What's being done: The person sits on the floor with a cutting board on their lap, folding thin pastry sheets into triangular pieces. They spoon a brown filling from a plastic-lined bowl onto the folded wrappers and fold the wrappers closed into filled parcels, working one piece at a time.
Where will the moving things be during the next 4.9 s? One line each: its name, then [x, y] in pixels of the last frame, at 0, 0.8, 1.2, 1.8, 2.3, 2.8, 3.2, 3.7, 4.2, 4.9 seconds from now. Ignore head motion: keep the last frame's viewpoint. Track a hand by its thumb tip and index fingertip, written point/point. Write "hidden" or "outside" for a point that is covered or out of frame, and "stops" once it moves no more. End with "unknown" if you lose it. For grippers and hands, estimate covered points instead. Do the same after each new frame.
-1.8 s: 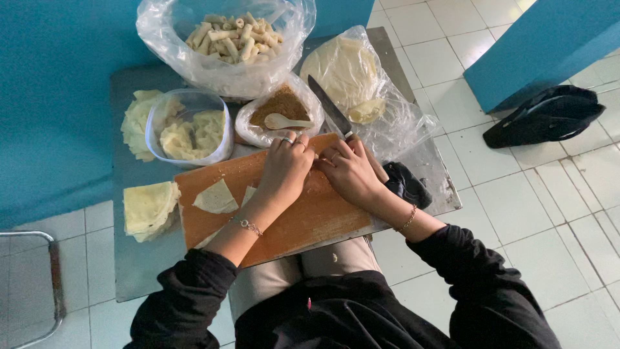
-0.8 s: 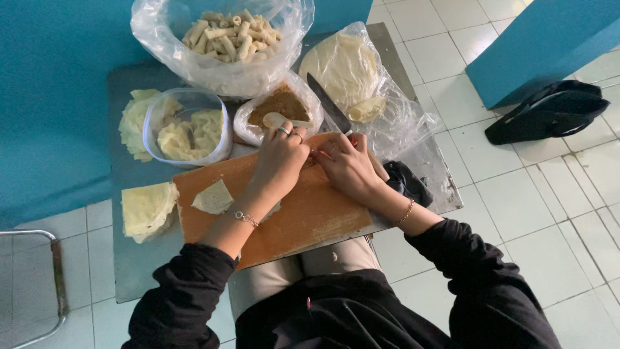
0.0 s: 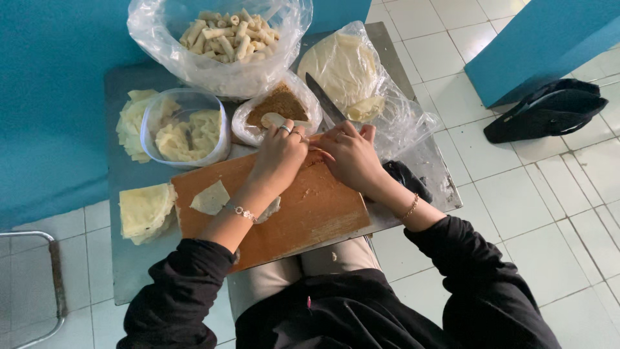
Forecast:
small rolled pastry wrapper: hidden [288, 194] [251, 221] [240, 234] [240, 224] [263, 218] [263, 220] [267, 223] [268, 226] hidden
left hand: [298, 148]/[299, 147] [295, 204]/[292, 182] [254, 226]/[243, 213] [243, 239]/[232, 227] [244, 231]/[227, 218] [266, 226]/[247, 211] [268, 228]/[250, 214] [270, 232]/[250, 217] [273, 233]/[256, 221] [240, 235]/[223, 222]
right hand: [323, 158]/[314, 145] [308, 190]/[296, 185] [269, 207]/[260, 190] [224, 134]/[206, 124] [230, 132]/[214, 122] [315, 215]/[301, 184] [314, 218]/[309, 200] [315, 211]/[311, 221] [318, 215]/[317, 224] [272, 136]/[261, 116]

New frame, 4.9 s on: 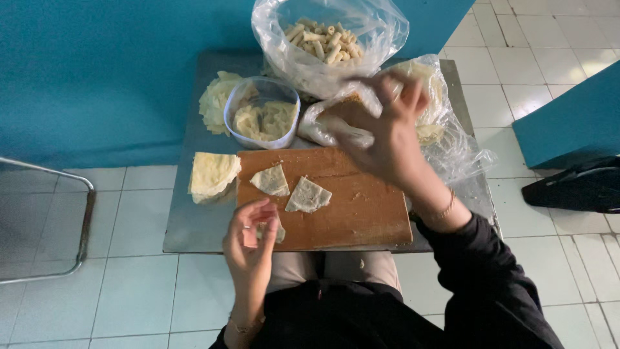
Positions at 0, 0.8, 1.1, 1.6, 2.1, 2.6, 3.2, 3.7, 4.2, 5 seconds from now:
left hand: [279, 221]/[267, 205] [261, 226]/[254, 223] [270, 223]/[267, 217] [270, 232]/[278, 215] [265, 234]/[286, 216] [267, 250]/[288, 227] [268, 253]/[281, 234] [272, 246]/[277, 235] [271, 240]/[266, 235] [269, 235]/[269, 227]
right hand: [337, 136]/[333, 116] [286, 252]/[286, 232] [280, 254]/[283, 236] [281, 246]/[294, 228] [298, 238]/[305, 222] [297, 240]/[311, 217] [291, 241]/[302, 212] [288, 246]/[286, 215] [286, 240]/[280, 232] [286, 237]/[278, 230]

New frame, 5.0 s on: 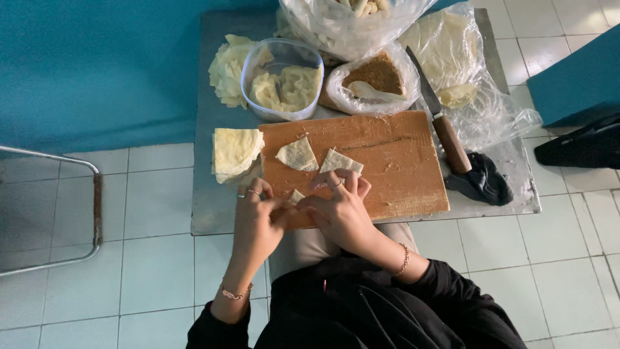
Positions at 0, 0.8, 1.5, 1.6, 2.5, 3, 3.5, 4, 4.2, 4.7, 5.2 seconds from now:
triangular pastry wrapper: [295, 199] [293, 196] [291, 191] [293, 190] [305, 199] [299, 195] [302, 188] [319, 188] [321, 188] [321, 191] [325, 193]
left hand: [291, 210]/[290, 203] [290, 206]/[289, 197] [284, 203]/[284, 189] [286, 201]/[284, 185] [310, 206]/[305, 194] [301, 200]/[297, 190] [305, 195]/[299, 185] [319, 197]/[310, 190] [320, 197]/[310, 189] [323, 199]/[315, 191] [327, 203]/[322, 187]
right hand: [309, 212]/[300, 206] [304, 209]/[298, 198] [308, 201]/[294, 182] [303, 198]/[291, 183] [340, 173]/[330, 162] [302, 106]/[279, 93] [321, 119]/[302, 96] [370, 187]/[362, 172] [370, 188]/[362, 175] [366, 187]/[365, 187] [374, 184]/[374, 180]

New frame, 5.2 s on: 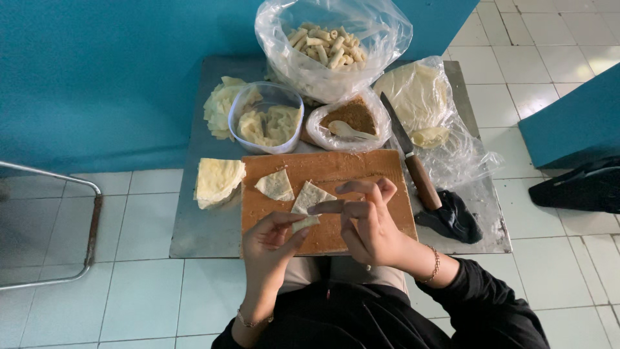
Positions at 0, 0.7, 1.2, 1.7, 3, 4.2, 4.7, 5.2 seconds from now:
white plastic spoon: [348, 130] [348, 130] [348, 130] [348, 130] [338, 130] [336, 189] [332, 191] [333, 195]
left hand: [307, 232]/[302, 217] [308, 234]/[303, 220] [310, 230]/[305, 214] [297, 215]/[283, 206] [299, 214]/[295, 201] [300, 220]/[297, 209] stops
right hand: [350, 216]/[347, 213] [352, 228]/[351, 219] [324, 224]/[332, 210] [335, 96]/[333, 76] [361, 124]/[360, 122] [363, 182]/[365, 174] [360, 187]/[360, 183] [366, 197]/[356, 194]

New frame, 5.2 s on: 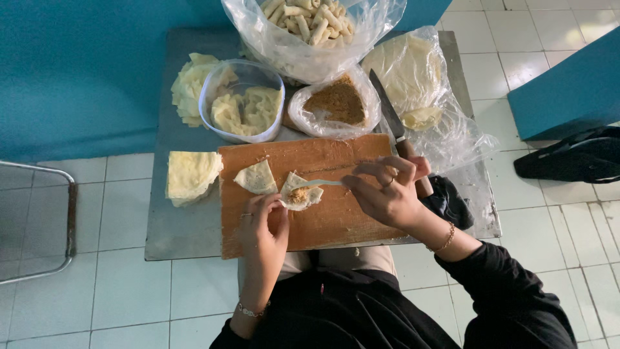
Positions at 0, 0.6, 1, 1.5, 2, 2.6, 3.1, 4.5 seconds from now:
white plastic spoon: [321, 182] [340, 144] [346, 117] stops
left hand: [284, 211]/[279, 197] [287, 210]/[279, 195] [290, 203]/[279, 190] [290, 195]/[290, 182] [298, 214]/[303, 185] [294, 202]/[297, 186] [294, 195]/[292, 185] [294, 201]/[290, 194]
right hand: [356, 182]/[345, 180] [382, 147]/[381, 145] [351, 165]/[354, 155] [316, 198]/[321, 188] [311, 203]/[307, 170] [309, 213]/[300, 179] [303, 197]/[301, 182] [312, 197]/[293, 184]

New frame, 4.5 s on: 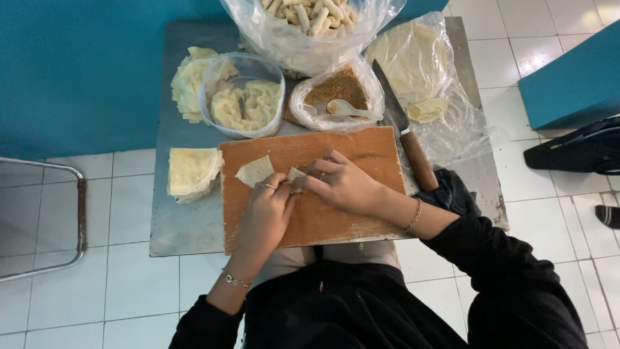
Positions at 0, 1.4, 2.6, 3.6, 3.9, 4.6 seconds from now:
triangular pastry wrapper: [296, 178] [296, 177] [292, 177] [287, 166] [286, 159] [287, 170]
left hand: [298, 196]/[293, 188] [297, 189]/[294, 186] [289, 183]/[282, 175] [281, 172]/[283, 161] [279, 171]/[279, 158] [282, 174]/[279, 167]
right hand: [315, 191]/[296, 178] [309, 190]/[304, 179] [309, 178]/[295, 168] [304, 175]/[294, 166] [300, 167]/[289, 156] [294, 174]/[293, 164]

